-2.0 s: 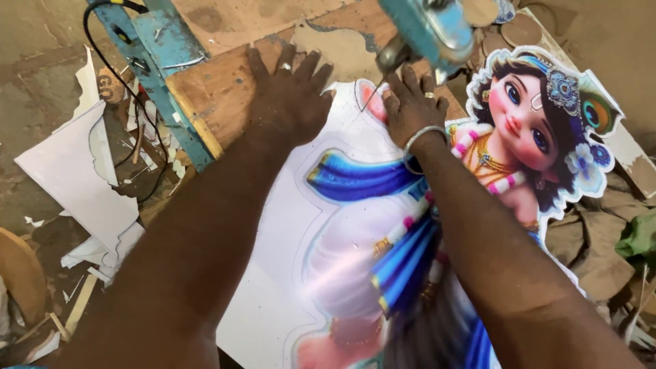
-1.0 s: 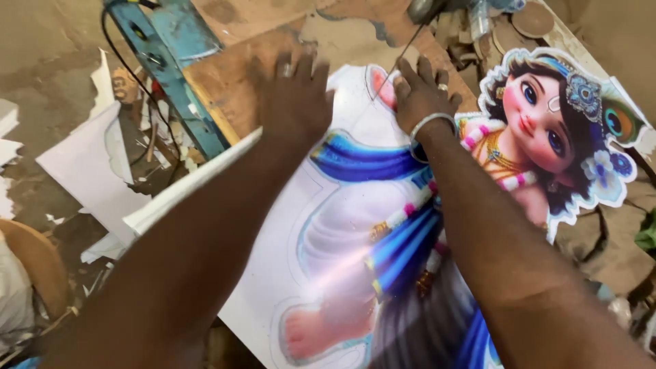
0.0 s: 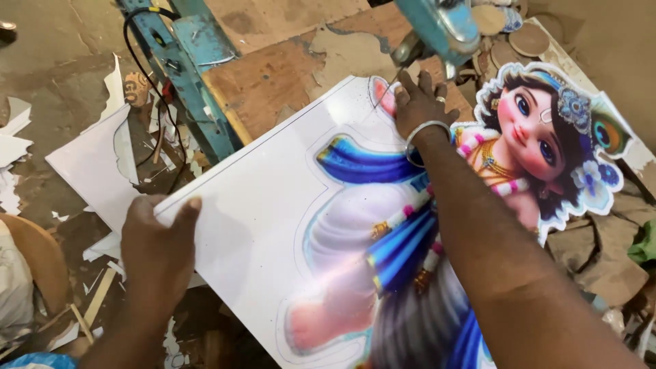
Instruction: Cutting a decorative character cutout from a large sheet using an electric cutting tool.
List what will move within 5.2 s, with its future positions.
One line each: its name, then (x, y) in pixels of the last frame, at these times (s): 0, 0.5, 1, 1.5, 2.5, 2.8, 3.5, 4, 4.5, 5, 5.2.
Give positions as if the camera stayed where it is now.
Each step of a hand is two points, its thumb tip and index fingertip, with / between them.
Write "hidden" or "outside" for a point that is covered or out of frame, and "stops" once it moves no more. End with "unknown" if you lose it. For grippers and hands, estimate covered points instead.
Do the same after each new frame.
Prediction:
white sheet with printed Krishna figure: (424, 203) (422, 200) (416, 193) (409, 195) (411, 174) (408, 178) (399, 191) (396, 190) (393, 187) (403, 182) (414, 173)
left hand: (194, 200)/(172, 204) (147, 132)/(135, 140) (318, 115)/(298, 73) (318, 101)/(299, 59) (315, 64)/(295, 33) (314, 64)/(297, 30) (311, 73)/(296, 36) (310, 69)/(296, 30) (306, 63)/(296, 27) (303, 65)/(289, 29) (304, 66)/(284, 29)
right hand: (400, 94)/(402, 74) (400, 87)/(403, 61) (394, 82)/(395, 60) (392, 87)/(387, 61) (394, 65)/(388, 41) (398, 66)/(393, 42) (402, 96)/(400, 69) (403, 94)/(402, 68) (402, 90)/(400, 65) (403, 84)/(398, 58) (403, 74)/(396, 51)

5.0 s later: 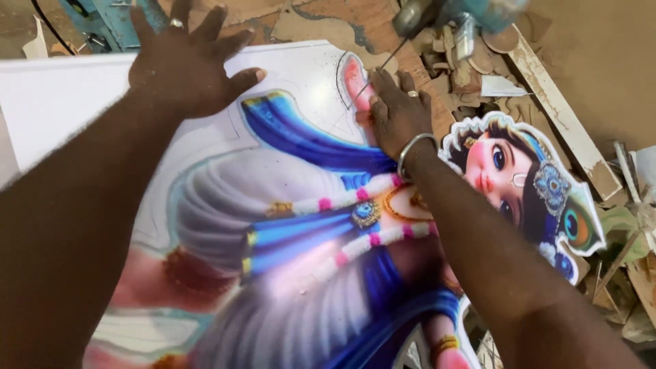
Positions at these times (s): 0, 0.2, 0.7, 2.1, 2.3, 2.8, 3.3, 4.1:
white sheet with printed Krishna figure: (365, 214) (378, 206) (385, 185) (397, 168) (396, 169) (389, 173) (374, 179) (357, 185)
left hand: (256, 74)/(245, 28) (256, 77)/(237, 29) (246, 76)/(220, 23) (253, 96)/(218, 49) (253, 95)/(218, 49) (249, 80)/(221, 35) (247, 59)/(224, 15) (243, 40)/(222, 11)
right hand: (376, 103)/(373, 73) (377, 92)/(371, 64) (371, 70)/(362, 42) (362, 65)/(345, 36) (362, 65)/(344, 38) (364, 65)/(347, 39) (368, 68)/(356, 43) (370, 77)/(362, 46)

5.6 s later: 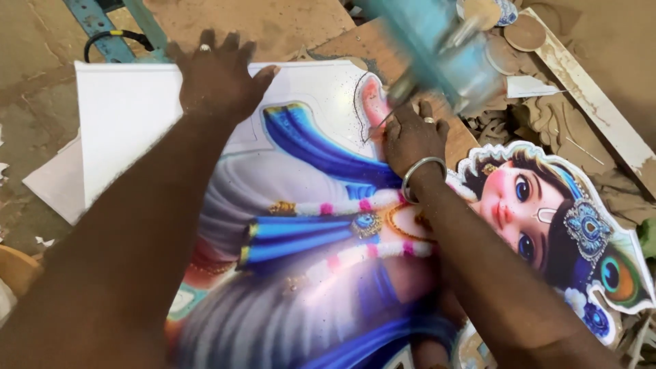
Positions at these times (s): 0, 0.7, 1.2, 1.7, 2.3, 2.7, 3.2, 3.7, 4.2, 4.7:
white sheet with printed Krishna figure: (365, 224) (371, 212) (388, 170) (404, 156) (435, 144) (428, 166) (419, 177) (424, 164) (406, 115) (407, 121)
left hand: (271, 70)/(249, 40) (275, 64)/(254, 28) unknown
right hand: (393, 123)/(394, 110) (394, 111)/(390, 86) (375, 69)/(375, 48) (379, 63)/(371, 45) (374, 39)/(369, 28) (354, 65)/(347, 43) (390, 150)/(390, 118) (489, 282)/(502, 284) (525, 192)/(524, 172) (451, 211)/(446, 181)

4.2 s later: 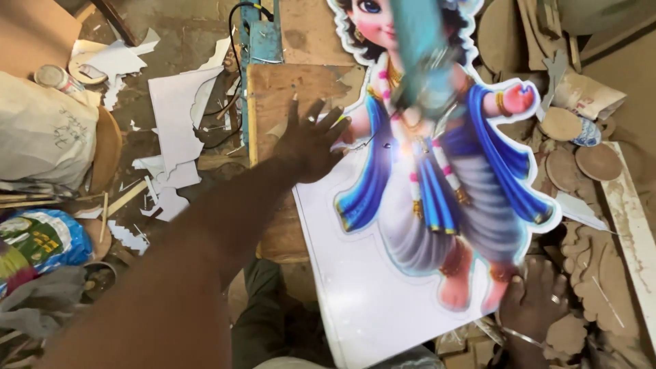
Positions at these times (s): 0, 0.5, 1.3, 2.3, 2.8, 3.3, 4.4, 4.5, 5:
white sheet with printed Krishna figure: (420, 146) (418, 149) (416, 152) (408, 143) (408, 144) (402, 150) (403, 132) (404, 130) (401, 121)
left hand: (346, 156)/(350, 123) (347, 154)/(346, 123) (344, 156)/(341, 124) (344, 162)/(337, 133) (345, 162)/(338, 132) (347, 161)/(337, 131) (348, 156)/(335, 127) stops
right hand: (504, 279)/(514, 260) (422, 251)/(431, 223) (410, 198)/(424, 173) (413, 196)/(426, 170) (417, 193)/(429, 165) (419, 189)/(430, 160) (423, 176)/(443, 169) (423, 175)/(442, 168) (424, 168)/(438, 168)

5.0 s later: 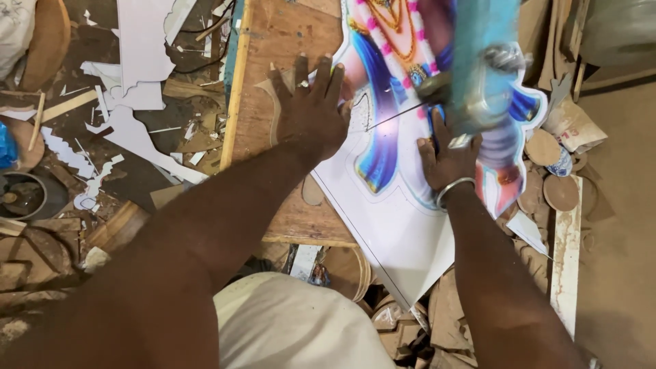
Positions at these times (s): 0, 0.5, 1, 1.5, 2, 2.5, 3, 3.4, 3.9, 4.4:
white sheet with printed Krishna figure: (414, 84) (415, 72) (413, 56) (406, 35) (393, 7) outside outside (411, 38) (410, 86) (416, 98)
left hand: (347, 106)/(338, 66) (350, 105)/(336, 64) (353, 100)/(336, 59) (354, 95)/(334, 59) (358, 95)/(340, 58) (355, 97)/(340, 57) (357, 92)/(344, 56) (358, 93)/(356, 62) (361, 94)/(366, 67) (367, 91)/(375, 70)
right hand: (419, 143)/(432, 146) (425, 136)/(444, 114) (431, 117)/(440, 95) (483, 82)/(463, 59) (467, 51)/(455, 22) (448, 19)/outside (429, 58)/(435, 28) (435, 97)/(444, 76) (426, 150)/(444, 143) (422, 162)/(427, 162)

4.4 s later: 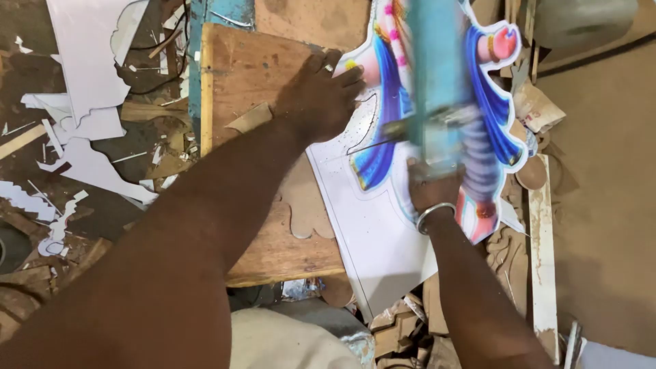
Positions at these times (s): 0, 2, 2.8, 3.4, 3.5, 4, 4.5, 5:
white sheet with printed Krishna figure: (402, 103) (404, 92) (414, 110) (416, 128) (418, 126) (413, 147) (405, 153) (418, 152)
left hand: (355, 103)/(360, 79) (350, 111)/(346, 80) (350, 114)/(352, 88) (358, 114)/(362, 88) (360, 112)/(364, 89) (355, 108)/(357, 73) (360, 108)/(361, 71) (361, 106)/(363, 70)
right hand: (412, 163)/(415, 161) (429, 127)/(435, 119) (407, 174)/(425, 168) (388, 190)/(411, 165) (389, 189)/(412, 166) (394, 191)/(411, 182) (392, 191)/(414, 171) (392, 188)/(414, 169)

